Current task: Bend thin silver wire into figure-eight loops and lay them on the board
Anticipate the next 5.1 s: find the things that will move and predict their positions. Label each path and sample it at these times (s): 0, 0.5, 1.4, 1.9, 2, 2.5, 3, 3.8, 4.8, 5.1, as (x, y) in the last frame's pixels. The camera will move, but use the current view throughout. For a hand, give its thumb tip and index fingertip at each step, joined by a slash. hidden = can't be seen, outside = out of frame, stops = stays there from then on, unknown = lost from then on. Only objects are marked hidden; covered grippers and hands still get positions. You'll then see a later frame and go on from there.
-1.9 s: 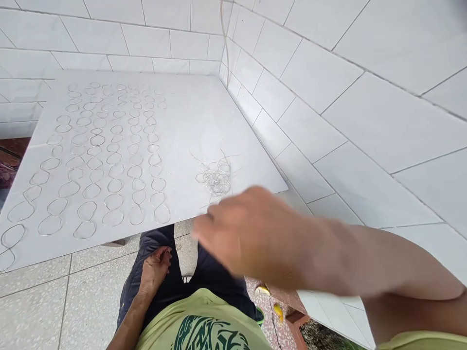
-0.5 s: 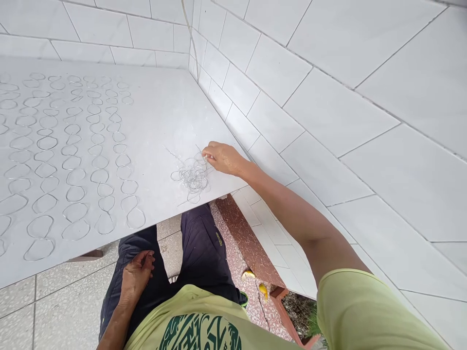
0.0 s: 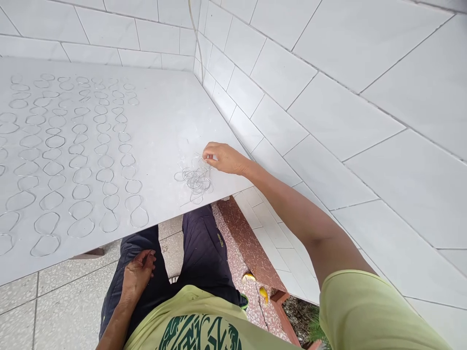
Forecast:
thin silver wire piece: (200, 158) (210, 147) (216, 141) (215, 134) (212, 133) (212, 115) (165, 188) (154, 223) (169, 279) (171, 286)
left hand: (152, 254)/(155, 254) (153, 254)/(156, 254) (153, 254)/(156, 253) (153, 254)/(156, 253) (153, 254)/(156, 254) (153, 256)/(156, 255) (163, 218)/(163, 207) (151, 221)/(155, 214) (173, 279)/(175, 276) (175, 288)/(178, 288)
right hand: (207, 160)/(206, 164) (215, 142)/(215, 146) (223, 129)/(226, 132) (216, 115)/(221, 113) (215, 118)/(219, 113) (217, 114)/(221, 111) (179, 175)/(179, 181) (160, 225)/(150, 222) (156, 256)/(167, 247) (157, 245)/(167, 241)

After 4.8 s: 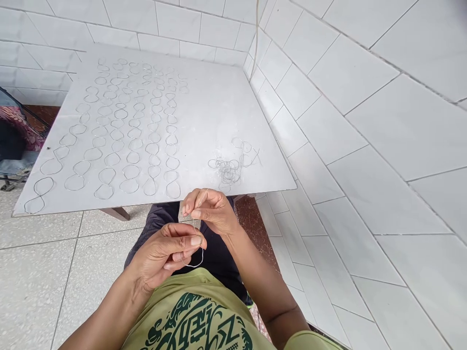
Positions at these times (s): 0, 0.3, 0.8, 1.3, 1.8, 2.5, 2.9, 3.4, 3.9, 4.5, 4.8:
thin silver wire piece: (197, 239) (198, 245) (190, 231) (185, 220) (183, 222) (182, 222) (182, 223) (180, 228) (177, 228) (183, 222) (184, 217)
left hand: (201, 240)/(201, 240) (202, 247)/(203, 250) (197, 235)/(196, 244) (189, 225)/(187, 232) (186, 229)/(184, 232) (183, 225)/(181, 230) (181, 224)/(180, 228) (179, 233)/(179, 238) (178, 233)/(178, 236) (185, 226)/(182, 231) (187, 219)/(184, 225)
right hand: (191, 217)/(198, 214) (192, 208)/(200, 209) (220, 191)/(209, 179) (194, 201)/(186, 203) (192, 206)/(186, 206) (187, 208)/(198, 217) (193, 202)/(186, 200) (206, 225)/(193, 228) (198, 230)/(197, 235) (198, 217)/(202, 225) (199, 211)/(202, 220)

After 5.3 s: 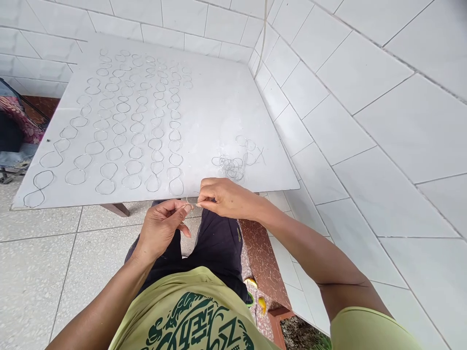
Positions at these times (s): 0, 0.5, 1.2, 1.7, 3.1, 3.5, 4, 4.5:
thin silver wire piece: (192, 203) (197, 200) (197, 200) (192, 199) (184, 197) (186, 198) (185, 198) (189, 202)
left hand: (193, 205)/(193, 212) (197, 203)/(196, 210) (191, 206)/(192, 206) (181, 202)/(196, 204) (189, 205)/(188, 214) (178, 202)/(180, 207) (181, 205)/(179, 219) (181, 202)/(186, 212)
right hand: (202, 202)/(207, 210) (205, 202)/(211, 208) (204, 193)/(203, 197) (202, 192)/(203, 199) (195, 196)/(193, 199) (201, 195)/(201, 199) (196, 196)/(196, 199) (198, 195)/(198, 199)

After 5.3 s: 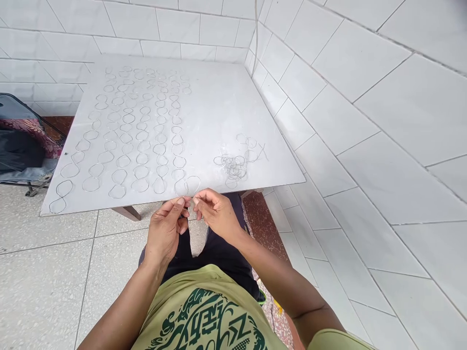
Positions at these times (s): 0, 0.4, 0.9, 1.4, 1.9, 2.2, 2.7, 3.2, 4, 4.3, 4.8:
thin silver wire piece: (191, 196) (193, 201) (190, 205) (189, 210) (188, 218) (187, 220) (187, 213) (188, 212) (187, 213) stops
left hand: (186, 200)/(189, 199) (189, 205)/(194, 202) (175, 195)/(183, 200) (186, 196)/(185, 207) (188, 204)/(186, 216) (188, 205)/(185, 218) (188, 202)/(187, 215) (183, 201)/(187, 211) (178, 196)/(181, 207) (172, 193)/(175, 203) (175, 201)/(178, 211)
right hand: (194, 200)/(194, 206) (195, 203)/(195, 209) (199, 209)/(198, 215) (197, 212)/(197, 217) (192, 216)/(194, 221) (189, 222)/(192, 226) (189, 220)/(194, 224) (194, 219)/(193, 221) (196, 219)/(192, 219) (192, 226)/(195, 208) (190, 227)/(197, 229)

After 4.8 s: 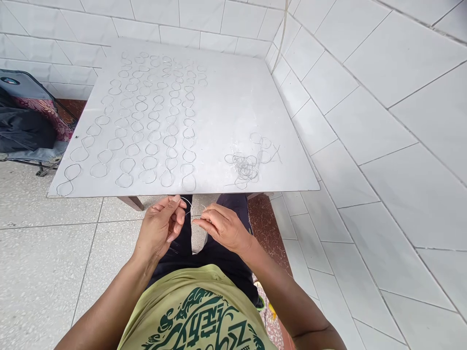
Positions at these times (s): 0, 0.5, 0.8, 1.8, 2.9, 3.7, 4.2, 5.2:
thin silver wire piece: (190, 208) (192, 210) (194, 208) (201, 102) (203, 96) (204, 99) (203, 91) (203, 91)
thin silver wire piece: (270, 150) (270, 150) (270, 150) (270, 150) (270, 150) (270, 150) (270, 150) (290, 106)
left hand: (182, 195)/(184, 205) (184, 197)/(187, 204) (187, 193)/(190, 201) (177, 224)/(178, 235) (171, 219)/(173, 223) (174, 217)/(175, 221) (173, 215)/(173, 220) (189, 218)/(186, 221)
right hand: (195, 223)/(201, 226) (196, 227)/(201, 223) (206, 216)/(205, 211) (203, 101)/(206, 104) (203, 97)/(205, 101) (205, 95)/(206, 99) (262, 112)/(268, 113) (293, 105)/(299, 106)

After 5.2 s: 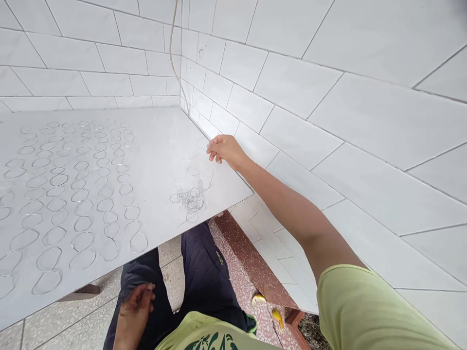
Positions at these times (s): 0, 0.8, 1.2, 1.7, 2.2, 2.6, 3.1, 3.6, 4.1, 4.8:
thin silver wire piece: (204, 151) (161, 248) (163, 250) (166, 261) (169, 272) (168, 296) (162, 325) (152, 279) (161, 283) (158, 280)
left hand: (155, 282)/(155, 287) (155, 252)/(162, 262) (158, 251)/(163, 263) (164, 257)/(165, 270) (166, 263)/(165, 279) (174, 285)/(169, 298) (171, 321)/(166, 332) (151, 271)/(160, 271) (148, 273)/(153, 281) (144, 274)/(150, 281)
right hand: (207, 149)/(210, 149) (172, 247)/(166, 237) (171, 251)/(164, 252) (165, 249)/(158, 251) (172, 240)/(170, 253) (174, 251)/(177, 267) (174, 268)/(185, 287) (183, 246)/(179, 261) (185, 251)/(184, 268) (182, 261)/(173, 275)

